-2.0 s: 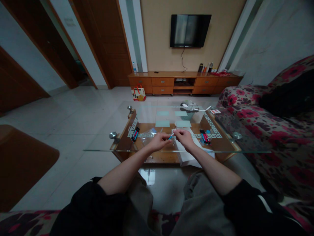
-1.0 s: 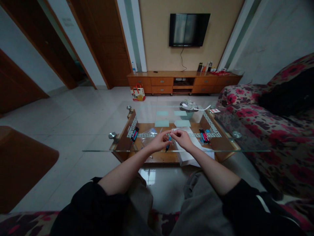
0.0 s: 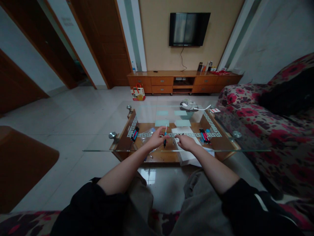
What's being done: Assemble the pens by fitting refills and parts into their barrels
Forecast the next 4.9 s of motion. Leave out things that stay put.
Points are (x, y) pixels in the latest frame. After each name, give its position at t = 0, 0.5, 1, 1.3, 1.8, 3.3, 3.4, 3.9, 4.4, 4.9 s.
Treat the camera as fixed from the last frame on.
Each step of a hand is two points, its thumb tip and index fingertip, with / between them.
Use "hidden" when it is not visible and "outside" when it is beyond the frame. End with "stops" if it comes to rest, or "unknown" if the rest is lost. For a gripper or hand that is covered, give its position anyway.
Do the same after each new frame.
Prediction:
left hand: (170, 136)/(168, 128) (171, 136)/(168, 129) (171, 136)/(168, 128) (171, 136)/(168, 128) (171, 136)/(168, 129) (170, 140)/(170, 133) (170, 140)/(171, 134) stops
right hand: (179, 142)/(176, 138) (180, 142)/(176, 139) (181, 142)/(176, 138) (181, 141)/(177, 139) (181, 141)/(177, 140) (177, 129)/(177, 130) stops

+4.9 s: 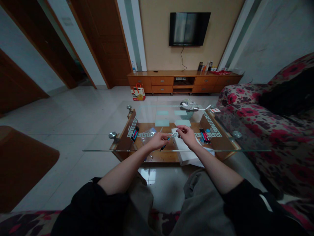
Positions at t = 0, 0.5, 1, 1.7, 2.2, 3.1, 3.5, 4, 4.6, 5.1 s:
black pen barrel tube: hidden hidden hidden hidden hidden (184, 134) (183, 129) (177, 130) stops
left hand: (169, 142)/(172, 135) (169, 142)/(172, 136) (169, 142)/(172, 136) (169, 143)/(173, 139) (170, 142)/(172, 139) (169, 141)/(170, 138) stops
right hand: (177, 130)/(177, 128) (178, 130)/(177, 127) (175, 132)/(175, 129) (173, 134)/(173, 131) (174, 131)/(174, 127) (184, 135)/(182, 133) (185, 127)/(185, 126) (182, 128)/(180, 127) stops

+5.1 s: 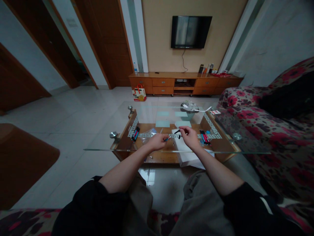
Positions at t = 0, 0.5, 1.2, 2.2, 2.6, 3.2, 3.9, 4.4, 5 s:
black pen barrel tube: (177, 132) (176, 132) (174, 134) (172, 135) stops
right hand: (181, 130)/(180, 128) (180, 130)/(178, 129) (178, 132)/(176, 131) (175, 136)/(174, 134) (175, 135)/(174, 135) (175, 136)/(174, 136) (174, 135)/(175, 140) (174, 135)/(175, 139) (173, 136)/(174, 140)

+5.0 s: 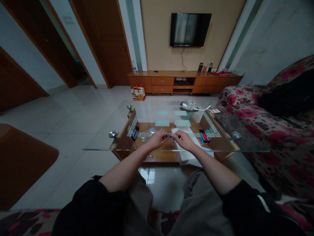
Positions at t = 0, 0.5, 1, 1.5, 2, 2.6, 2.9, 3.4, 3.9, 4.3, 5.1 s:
right hand: (172, 136)/(174, 139) (172, 135)/(174, 141) (172, 136)/(172, 140) (171, 137)/(173, 141) (171, 136)/(172, 136) (171, 137)/(172, 136) (173, 135)/(173, 134) (174, 133)/(174, 136) (183, 133)/(182, 130) (180, 137)/(177, 134) (181, 138)/(177, 135)

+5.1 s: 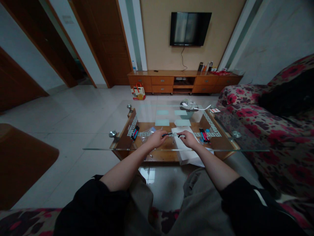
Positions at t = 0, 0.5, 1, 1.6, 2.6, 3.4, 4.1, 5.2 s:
right hand: (181, 137)/(177, 134) (180, 134)/(180, 130) (177, 133)/(178, 131) (177, 133)/(176, 132) (177, 134)/(174, 132) (177, 135)/(174, 133) (174, 138)/(171, 134) (175, 137)/(173, 137)

